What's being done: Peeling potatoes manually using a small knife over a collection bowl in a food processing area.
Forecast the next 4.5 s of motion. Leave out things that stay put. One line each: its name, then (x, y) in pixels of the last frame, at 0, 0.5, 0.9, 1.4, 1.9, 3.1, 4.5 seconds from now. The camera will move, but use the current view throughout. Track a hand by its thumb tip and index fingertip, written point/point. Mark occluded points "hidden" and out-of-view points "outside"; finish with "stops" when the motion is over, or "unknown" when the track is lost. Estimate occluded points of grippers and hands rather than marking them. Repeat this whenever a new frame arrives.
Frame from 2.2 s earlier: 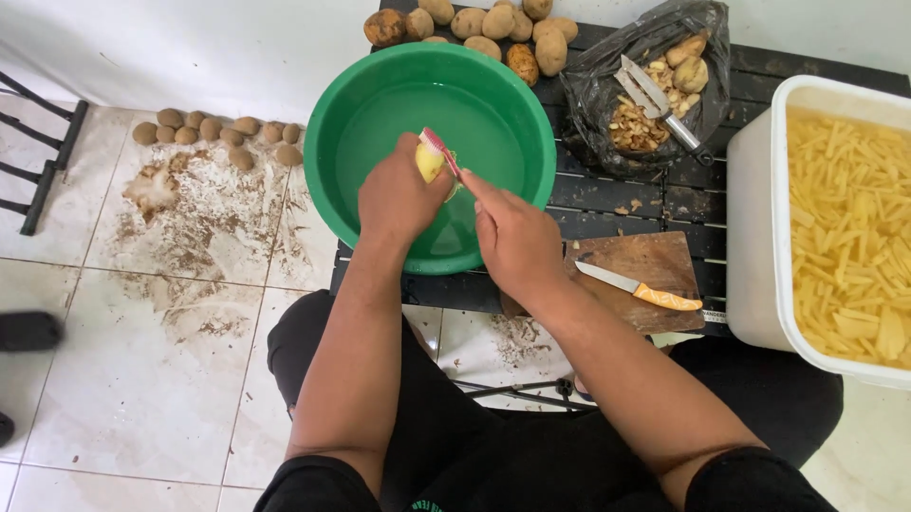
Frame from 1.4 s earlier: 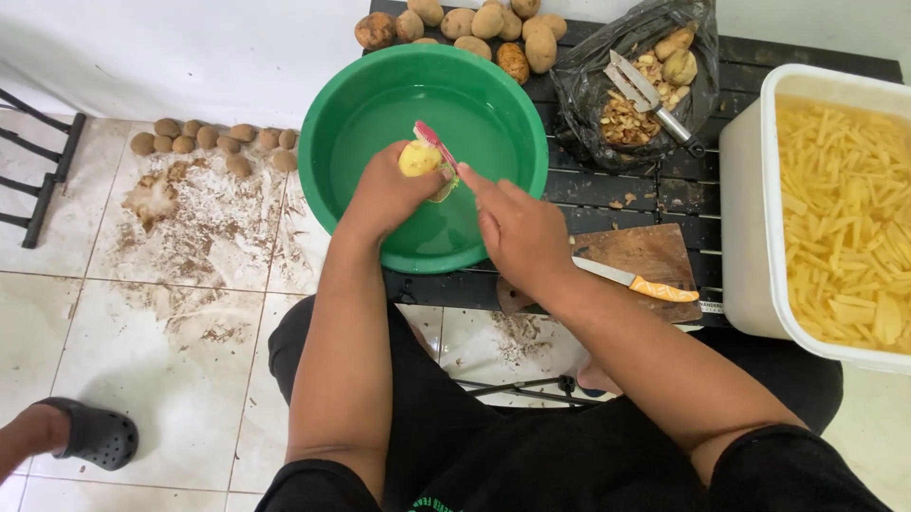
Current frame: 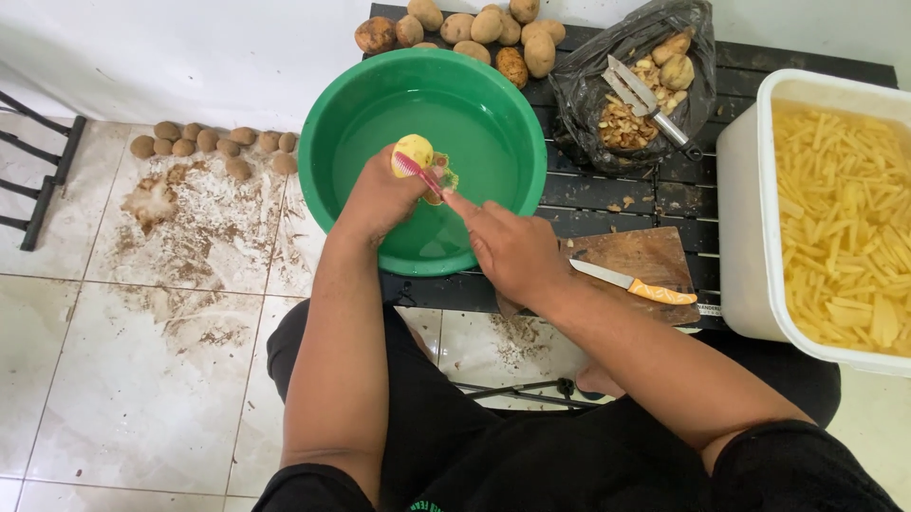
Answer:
pink toothbrush: (436, 188) (443, 175) (444, 183) (446, 172) (452, 168) (454, 171) (424, 170)
left hand: (447, 171)/(430, 161) (444, 168)/(426, 171) (445, 167)/(426, 171) (441, 167)/(428, 166) (449, 163)/(431, 162) (443, 173)/(435, 171) (362, 129)/(407, 142)
right hand: (475, 228)/(446, 198) (484, 216)/(458, 187) (486, 218)/(453, 190) (484, 212)/(465, 194) (489, 216)/(460, 187) (488, 209)/(464, 183) (450, 217)/(427, 169)

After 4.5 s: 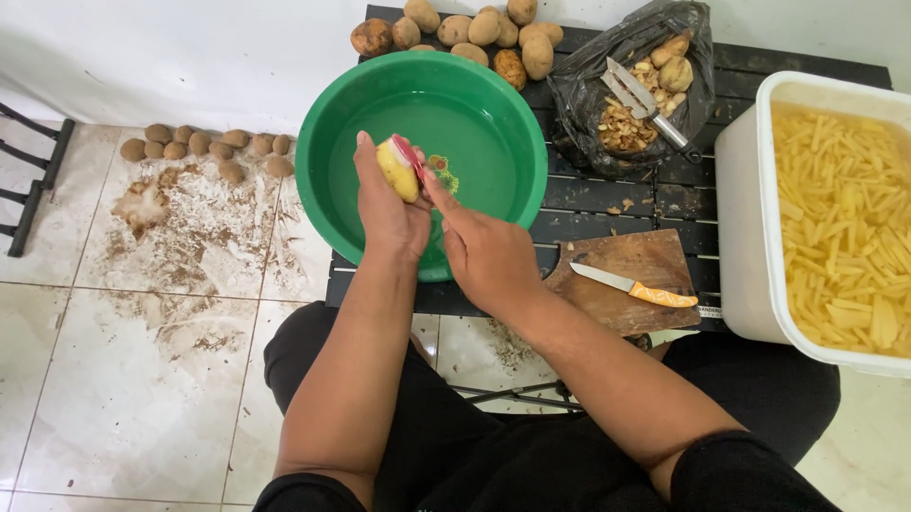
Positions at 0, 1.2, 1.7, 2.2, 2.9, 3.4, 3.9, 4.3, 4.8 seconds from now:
pink toothbrush: (423, 175) (424, 190) (420, 182) (414, 182) (424, 183) (426, 201) (432, 167) (438, 167) (430, 178)
right hand: (450, 223)/(426, 174) (453, 235)/(427, 191) (447, 233)/(423, 186) (446, 236)/(422, 183) (447, 230)/(424, 189) (445, 245)/(427, 228) (455, 216)/(435, 165) (457, 219)/(438, 168) (451, 224)/(435, 170)

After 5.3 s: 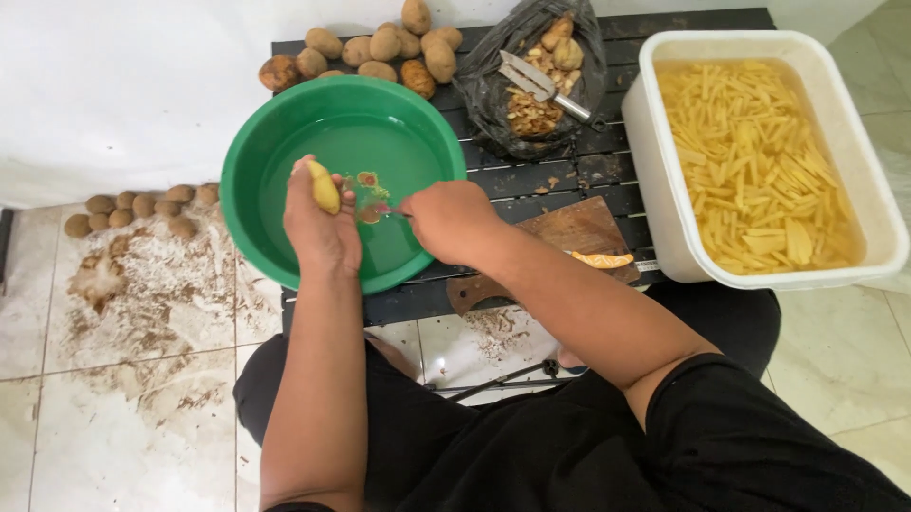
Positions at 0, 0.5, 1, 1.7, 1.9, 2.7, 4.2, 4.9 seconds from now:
peeled yellow potato: (323, 188) (328, 191) (329, 188) (327, 188) (332, 182) (321, 178) (306, 173) (275, 181)
pink toothbrush: (397, 212) (358, 194) (358, 181) (362, 231) (354, 210) (400, 202) (342, 203) (346, 214)
left hand: (300, 168)/(314, 160) (284, 170)/(330, 165) (293, 167)/(336, 166) (288, 178)/(320, 163) (295, 172)/(322, 158) (293, 170)/(299, 158) (260, 168)/(314, 148) (234, 184)/(280, 144)
right hand: (415, 220)/(405, 219) (396, 229)/(363, 195) (392, 218)/(358, 182) (395, 262)/(363, 236) (385, 236)/(355, 214) (408, 206)/(404, 206) (393, 217)/(348, 200) (394, 239)/(354, 213)

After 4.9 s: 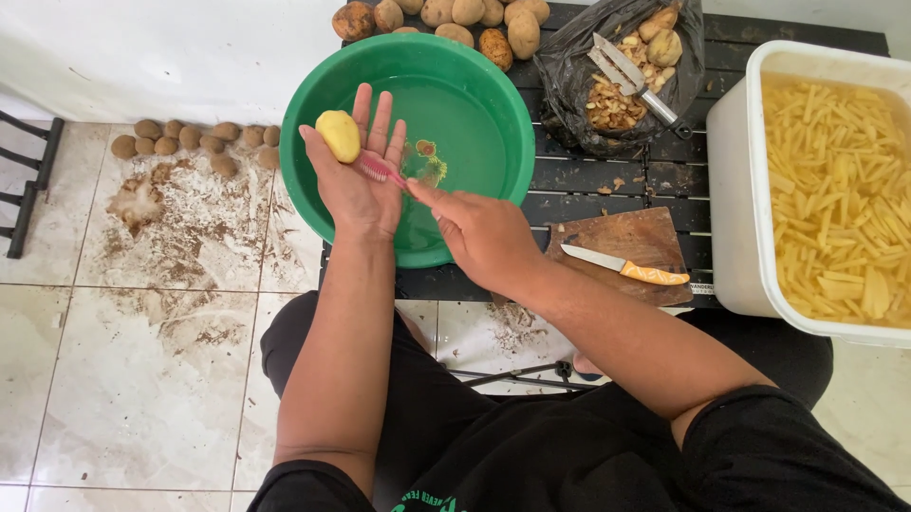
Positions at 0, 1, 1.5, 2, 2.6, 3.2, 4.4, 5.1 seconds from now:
peeled yellow potato: (339, 135) (335, 137) (375, 148) (385, 150) (393, 149) (389, 143) (406, 141) (410, 149)
pink toothbrush: (403, 182) (406, 181) (409, 166) (418, 147) (422, 152) (460, 136) (438, 165) (451, 147)
left hand: (299, 132)/(349, 97) (295, 131)/(340, 108) (330, 124)/(385, 120) (348, 126)/(396, 117) (348, 122)/(400, 113) (360, 123)/(380, 102) (439, 155)/(424, 127) (442, 158)/(426, 135)
right hand: (446, 217)/(411, 182) (446, 207)/(419, 174) (455, 193)/(412, 167) (463, 172)/(421, 148) (465, 179)/(427, 152) (488, 160)/(455, 139) (482, 185)/(441, 166) (491, 171)/(454, 148)

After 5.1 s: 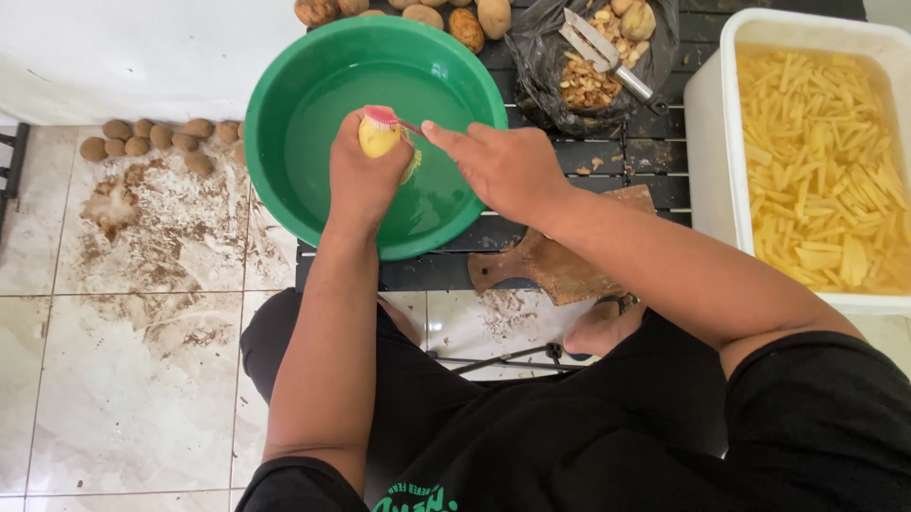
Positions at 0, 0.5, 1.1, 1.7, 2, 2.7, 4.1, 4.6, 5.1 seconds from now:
peeled yellow potato: (377, 135) (376, 132) (376, 128) (374, 128) (369, 128) (373, 126) (550, 205) (571, 230) (588, 237)
pink toothbrush: (420, 131) (420, 140) (411, 140) (418, 141) (414, 143) (517, 135) stops
small knife with orange handle: (638, 252) (638, 252) (638, 252) (638, 252) (638, 252) (638, 252) (688, 273) (783, 316) (853, 340)
left hand: (411, 143)/(394, 120) (412, 142)/(395, 118) (408, 147)/(394, 113) (406, 147)/(393, 113) (402, 146)/(388, 112) (370, 120)/(359, 93) (562, 238)/(555, 178) (580, 232)/(574, 211) (596, 269)/(588, 217)
right hand: (462, 155)/(423, 132) (464, 161)/(423, 139) (453, 164)/(417, 143) (458, 165)/(425, 140) (452, 168)/(421, 145) (532, 137)/(538, 136) (602, 257)/(601, 242) (608, 265)/(612, 261) (614, 271)/(617, 254)

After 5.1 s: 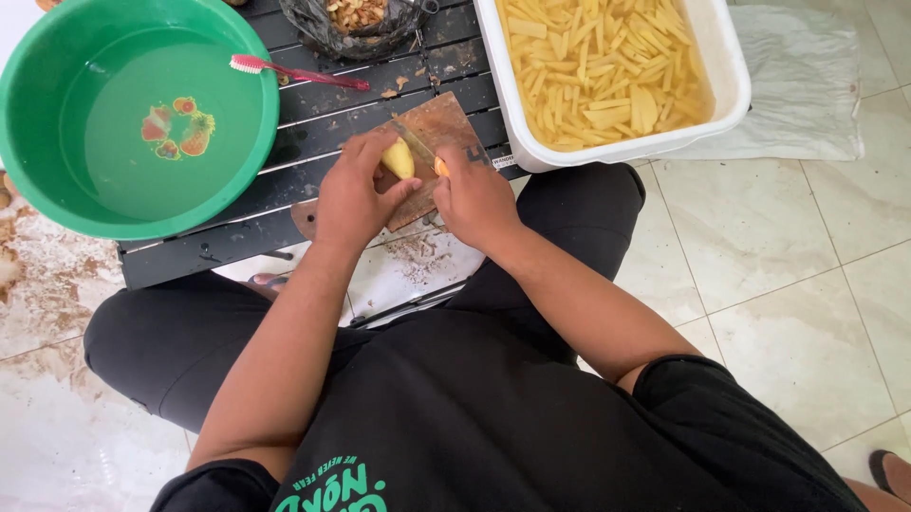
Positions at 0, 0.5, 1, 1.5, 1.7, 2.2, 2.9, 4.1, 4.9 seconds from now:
small knife with orange handle: (434, 161) (433, 193) (438, 187) (430, 189) (426, 186) (422, 182) (408, 170) (413, 184) (414, 184)
left hand: (418, 186)/(393, 137) (417, 187)/(400, 140) (414, 188)/(400, 142) (414, 191)/(394, 145) (415, 192)/(395, 145) (416, 192)/(395, 147) (409, 181)/(388, 136) (383, 163)/(385, 137) (395, 151)/(393, 130)
right hand: (442, 184)/(444, 167) (446, 227)/(430, 175) (455, 216)/(441, 172) (444, 220)/(428, 173) (440, 219)/(426, 172) (432, 217)/(421, 170) (412, 199)/(408, 169) (430, 223)/(412, 175) (426, 220)/(409, 175)

